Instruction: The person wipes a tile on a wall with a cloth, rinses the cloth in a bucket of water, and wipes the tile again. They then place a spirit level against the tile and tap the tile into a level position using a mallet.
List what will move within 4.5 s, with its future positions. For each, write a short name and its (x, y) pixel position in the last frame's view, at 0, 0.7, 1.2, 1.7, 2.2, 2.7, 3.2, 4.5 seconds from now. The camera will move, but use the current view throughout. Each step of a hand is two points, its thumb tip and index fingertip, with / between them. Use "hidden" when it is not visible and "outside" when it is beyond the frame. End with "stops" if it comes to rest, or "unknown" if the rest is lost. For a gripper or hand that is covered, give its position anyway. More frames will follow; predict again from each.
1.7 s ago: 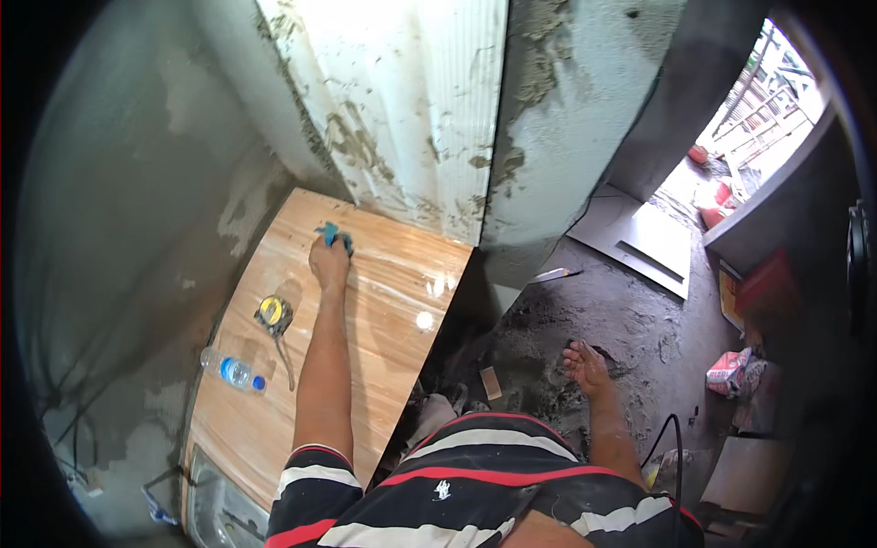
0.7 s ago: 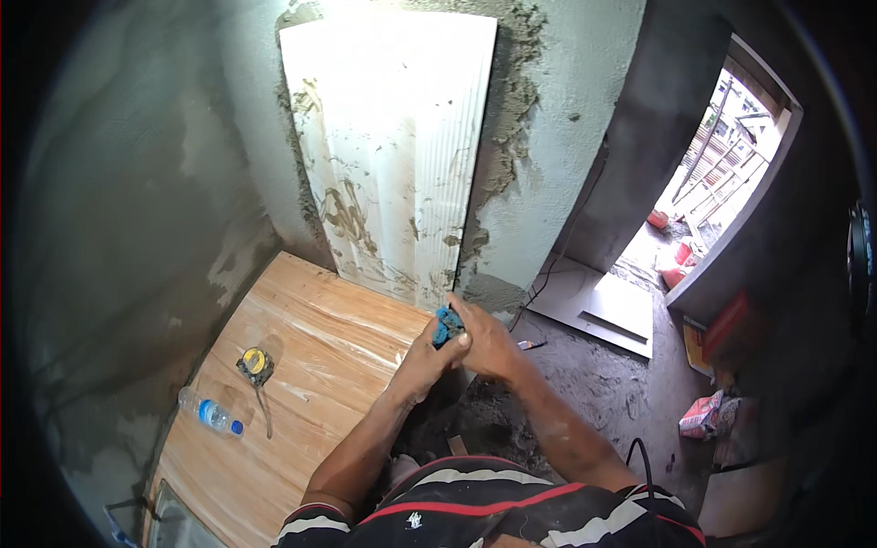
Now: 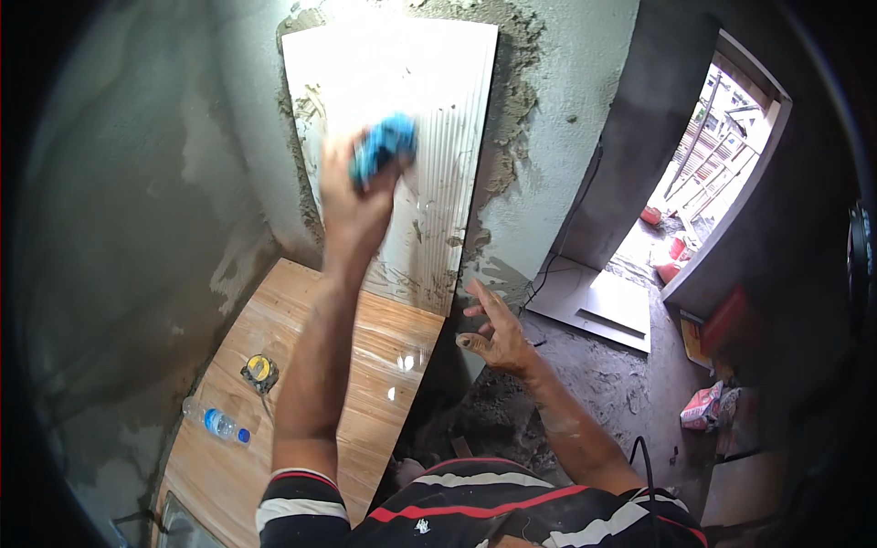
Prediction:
blue cloth: (385, 147) (443, 309) (300, 76) (332, 221) (327, 294) (355, 288) (333, 128) (448, 336)
left hand: (403, 156)/(384, 136) (437, 323)/(449, 302) (301, 88)/(298, 60) (329, 233)/(332, 212) (329, 290)/(331, 286) (354, 283)/(351, 281) (332, 120)/(329, 118) (463, 357)/(457, 337)
right hand: (456, 345)/(475, 279) (495, 368)/(498, 343) (503, 360)/(500, 351) (515, 375)/(515, 370) (517, 381)/(515, 376) (513, 385)/(509, 382) (510, 380)/(506, 378) (467, 346)/(465, 336)

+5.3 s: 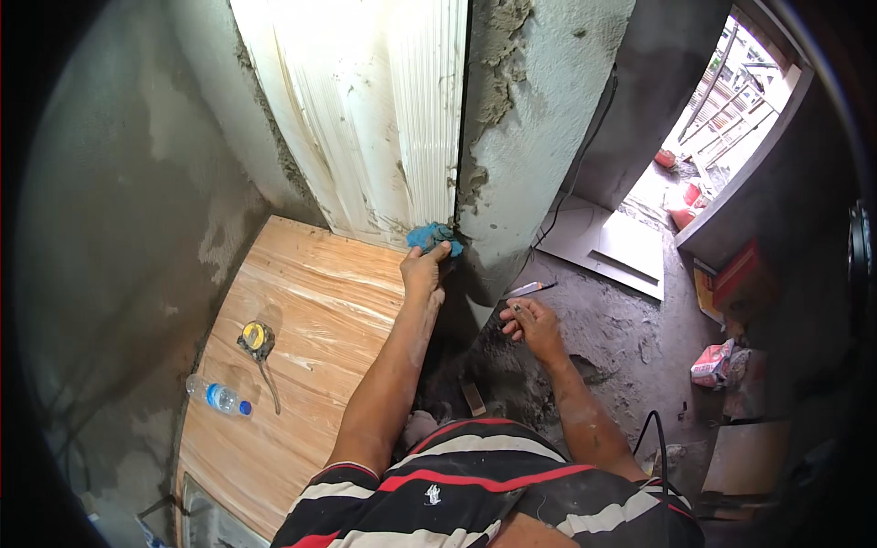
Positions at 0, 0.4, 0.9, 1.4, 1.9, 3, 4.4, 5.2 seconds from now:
blue cloth: (434, 240) (456, 115) (478, 10) (475, 274) (393, 261) (353, 236) outside (246, 140)
left hand: (445, 245)/(435, 239) (470, 118)/(462, 114) (468, 15)/outside (467, 305)/(460, 263) (396, 260)/(392, 254) (351, 236)/(349, 237) outside (224, 136)/(250, 116)
right hand: (517, 305)/(509, 303) (513, 307)/(506, 306) (522, 303)/(514, 301) (470, 288)/(470, 273) (601, 191)/(613, 154) (507, 146)/(541, 116) (497, 147)/(524, 120) (502, 146)/(526, 118)

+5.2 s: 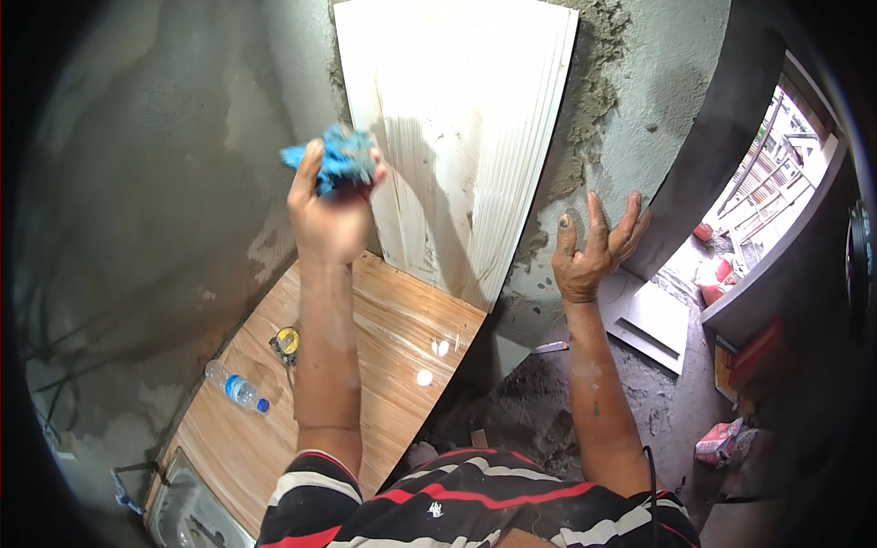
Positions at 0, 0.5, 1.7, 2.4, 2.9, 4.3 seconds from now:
blue cloth: (337, 160) (340, 24) (421, 278) (415, 261) (376, 248) (379, 310)
left hand: (318, 151)/(344, 137) (336, 22)/(321, 6) (412, 281)/(407, 269) (423, 260)/(416, 254) (383, 252)/(378, 239) (368, 290)/(375, 286)
right hand: (566, 215)/(591, 193) (565, 215)/(590, 194) (565, 216)/(586, 196) (566, 219)/(587, 199) (564, 217)/(578, 199) (583, 239)/(594, 217)

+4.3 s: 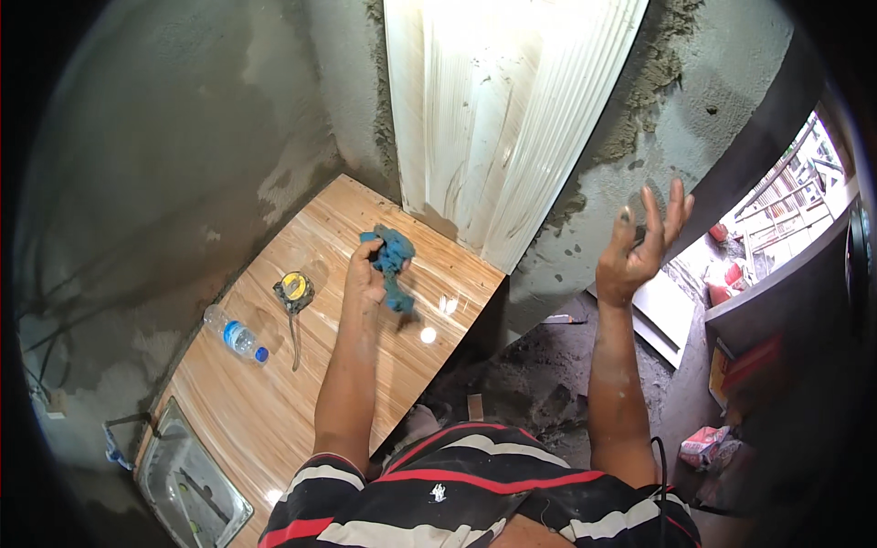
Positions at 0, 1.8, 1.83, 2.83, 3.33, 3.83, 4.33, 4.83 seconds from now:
blue cloth: (392, 260) (552, 329) (550, 334) outside outside (513, 545) (514, 538) (515, 532)
left hand: (383, 237)/(390, 234) (550, 324)/(554, 311) (546, 330)/(551, 314) (499, 431)/(499, 404) (472, 477)/(474, 465) (438, 499)/(434, 489) (430, 500)/(425, 491) (510, 530)/(509, 523)
right hand: (627, 209)/(641, 188) (565, 339)/(550, 334) (566, 340)/(546, 336) outside outside (526, 540)/(521, 539) (509, 511)/(508, 515) (521, 527)/(520, 525)

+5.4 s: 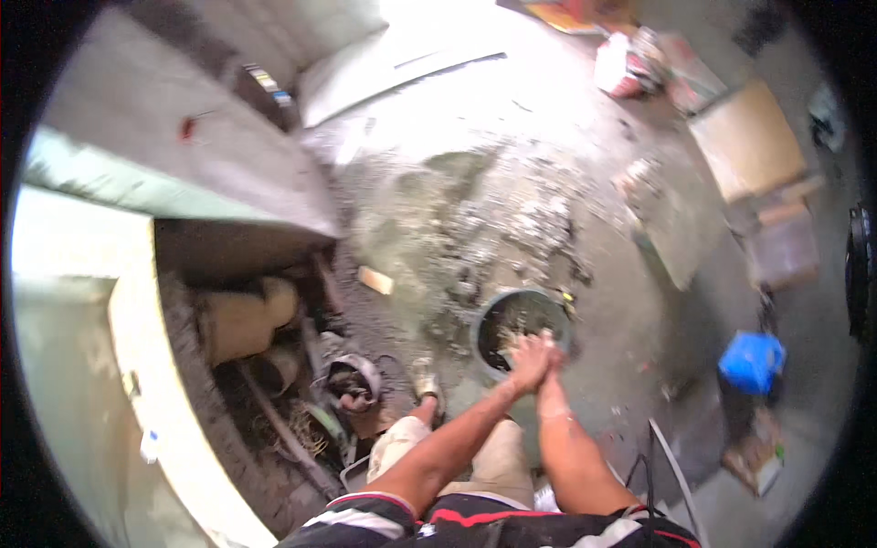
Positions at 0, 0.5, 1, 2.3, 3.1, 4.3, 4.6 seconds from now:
blue cloth: hidden hidden hidden (149, 280) (133, 268) hidden hidden
left hand: (550, 346)/(539, 335) (566, 336)/(561, 331) (569, 343)/(561, 337) (154, 298)/(151, 273) (135, 281)/(132, 273) unknown
right hand: (551, 332)/(541, 335) (554, 316)/(538, 320) (572, 309)/(558, 319) (217, 237)/(250, 234) (208, 169)/(214, 178) unknown

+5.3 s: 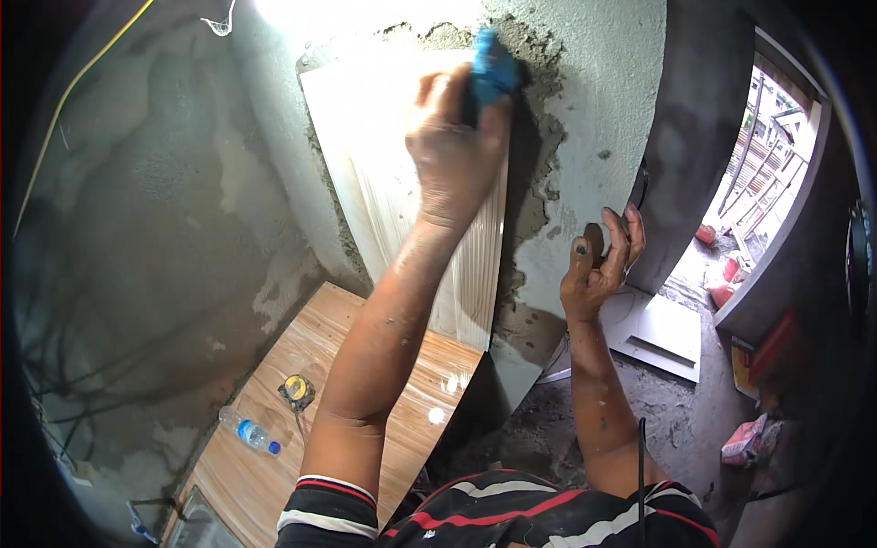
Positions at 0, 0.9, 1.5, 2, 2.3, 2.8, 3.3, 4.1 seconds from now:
blue cloth: (492, 74) (299, 83) (311, 86) (455, 182) (400, 196) (420, 216) (399, 333) (379, 279)
left hand: (499, 101)/(477, 73) (306, 92)/(286, 78) (322, 83)/(300, 70) (445, 203)/(443, 174) (403, 212)/(391, 192) (412, 235)/(412, 208) (394, 326)/(393, 330) (378, 273)/(376, 276)

